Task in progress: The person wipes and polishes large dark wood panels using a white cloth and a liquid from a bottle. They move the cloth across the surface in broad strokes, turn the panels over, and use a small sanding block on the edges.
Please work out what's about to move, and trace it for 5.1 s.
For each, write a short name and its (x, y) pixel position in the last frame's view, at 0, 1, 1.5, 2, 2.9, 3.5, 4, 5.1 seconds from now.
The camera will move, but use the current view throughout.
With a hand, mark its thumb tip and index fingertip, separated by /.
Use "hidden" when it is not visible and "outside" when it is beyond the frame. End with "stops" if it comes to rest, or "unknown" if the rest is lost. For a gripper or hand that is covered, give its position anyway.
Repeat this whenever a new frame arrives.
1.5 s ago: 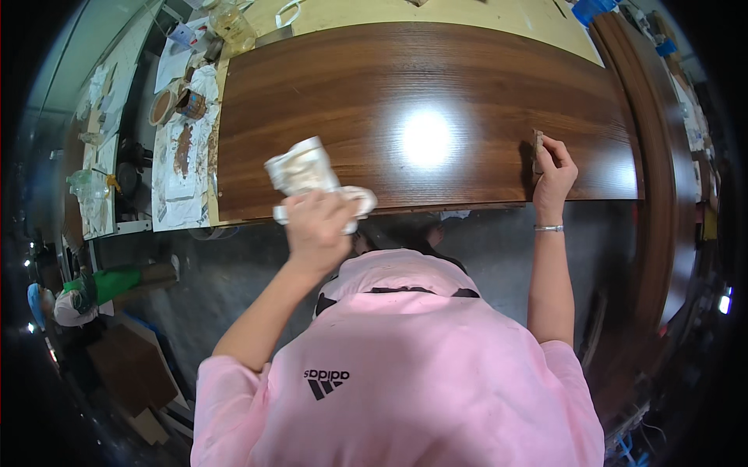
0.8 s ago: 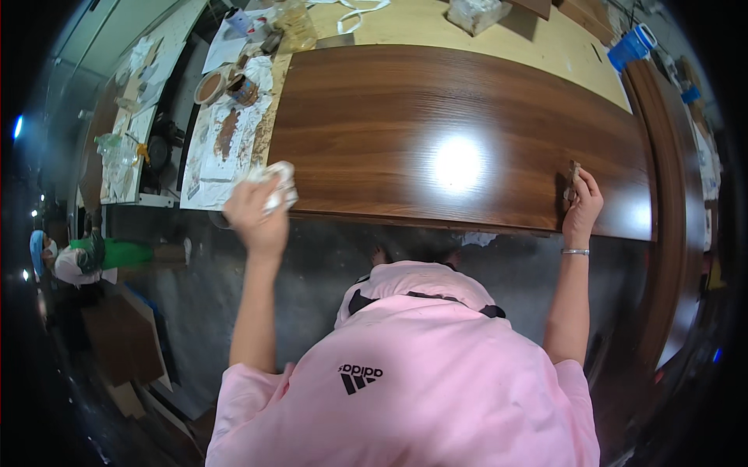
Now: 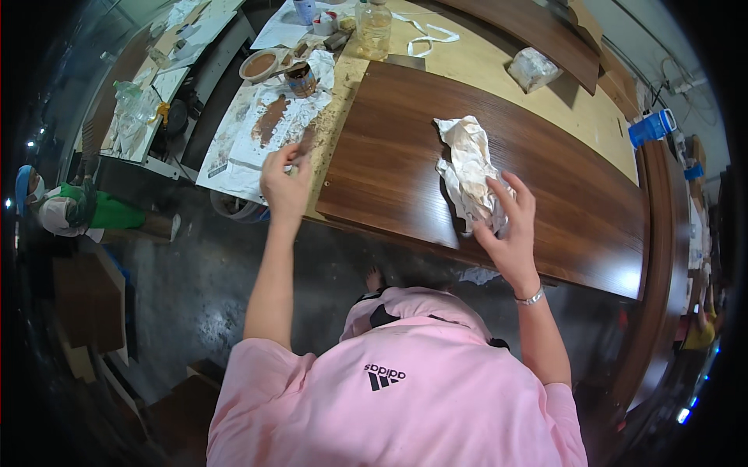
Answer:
stained white wiping cloth: (470, 173) (484, 205) (536, 213) (479, 206) (380, 175) (325, 167) (350, 161) (322, 152)
small brown sanding block: (304, 144) (281, 151) stops
clear bottle of yellowish liquid: (374, 32) (374, 32) (374, 32) (374, 32) (374, 32) (377, 21) (370, 74) (373, 37)
left hand: (303, 158)/(297, 148) (439, 176)/(442, 173) (536, 205)/(537, 197) (442, 163)/(443, 153) (348, 154)/(351, 146) (278, 134)/(281, 127) (310, 109)/(305, 91) (266, 118)/(273, 107)
right hand: (478, 226)/(490, 184) (533, 192)/(526, 183) (593, 193)/(585, 188) (550, 193)/(545, 173) (376, 82)/(370, 86) (365, 30)/(387, 6) (378, 78)/(357, 60) (378, 55)/(374, 23)

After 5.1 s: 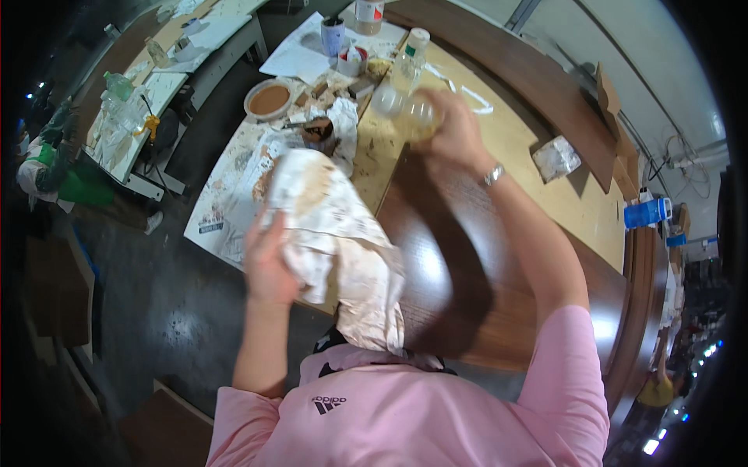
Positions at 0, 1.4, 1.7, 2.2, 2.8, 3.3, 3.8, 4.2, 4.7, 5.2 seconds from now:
stained white wiping cloth: (333, 239) (364, 225) stops
clear bottle of yellowish liquid: (415, 113) (378, 88) (415, 103) (417, 109) (417, 100) (416, 102) (412, 96) stops
small tin can of brown paste: (318, 135) (318, 135) (311, 115) (301, 142) (290, 153) (290, 152) (291, 151) (292, 150) (292, 143) (292, 143)
thin dark putty blade: (304, 125) (304, 125) (304, 125) (304, 125) (304, 125) (304, 125) (304, 125) (304, 125) (309, 113) (307, 108)
crumpled white rag with brown smears: (341, 123) (341, 123) (341, 123) (341, 123) (341, 123) (341, 123) (325, 131) (312, 133) stops
left hand: (281, 213)/(285, 189) (425, 248)/(428, 213) (325, 121)/(294, 112) (312, 155)/(289, 128) (304, 164)/(280, 141) (298, 165)/(272, 137) (271, 121)/(282, 113) (274, 135)/(286, 136) (289, 115)/(290, 114) (287, 111)/(289, 114)
right hand: (414, 136)/(420, 94) (381, 118)/(395, 85) (402, 133)/(416, 94) (405, 138)/(419, 94) (404, 129)/(419, 92) (409, 128)/(422, 95) (350, 156)/(344, 138) (325, 165)/(324, 151) (331, 180)/(328, 166) (335, 180)/(325, 164)

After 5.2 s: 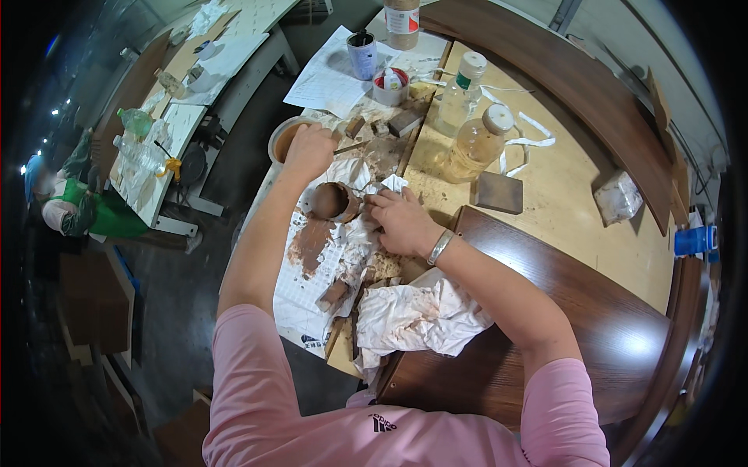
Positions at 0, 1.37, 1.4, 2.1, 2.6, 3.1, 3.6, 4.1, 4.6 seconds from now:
stained white wiping cloth: (418, 318) (429, 315) (431, 315) (418, 319) (424, 307) (451, 326) (462, 349) (472, 324) (463, 376)
thin dark putty blade: (349, 147) (318, 209) stops
crumpled white rag with brown smears: (359, 183) (378, 193) stops
left hand: (327, 151)/(329, 153) (379, 323)/(385, 279) (391, 340)/(400, 291) (413, 330)/(433, 311) (406, 302)/(412, 287) (462, 320)/(474, 307) (492, 343)/(501, 331) (499, 319)/(511, 314) (497, 393)/(522, 388)
right hand: (386, 237)/(373, 216) (555, 267)/(560, 249) (560, 271)/(564, 254) (551, 258)/(564, 243) (543, 257)/(558, 243) stops

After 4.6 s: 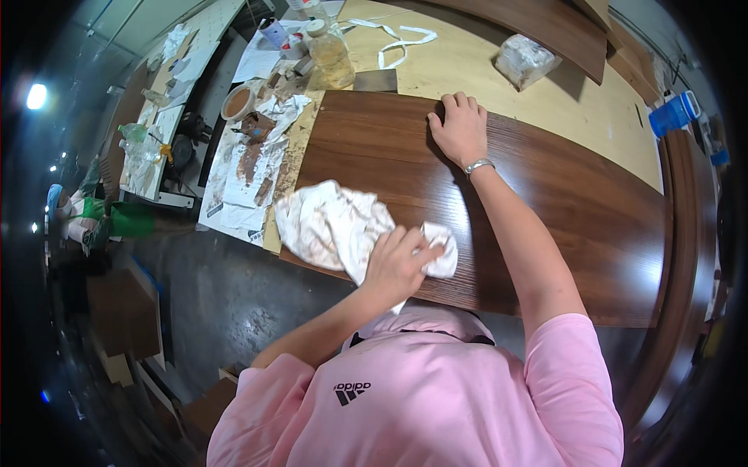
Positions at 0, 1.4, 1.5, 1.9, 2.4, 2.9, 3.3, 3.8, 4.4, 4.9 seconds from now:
stained white wiping cloth: (356, 231) (315, 236) (310, 234) (303, 232) (350, 294) (318, 243) (332, 245) (308, 231) (324, 181) (327, 187)
left hand: (415, 262)/(441, 253) (323, 234)/(314, 203) (316, 226)/(307, 197) (311, 205)/(287, 184) (387, 318)/(406, 312) (319, 250)/(328, 230) (326, 246)/(335, 229) (324, 238)/(301, 204) (347, 110)/(334, 88) (383, 148)/(372, 119)

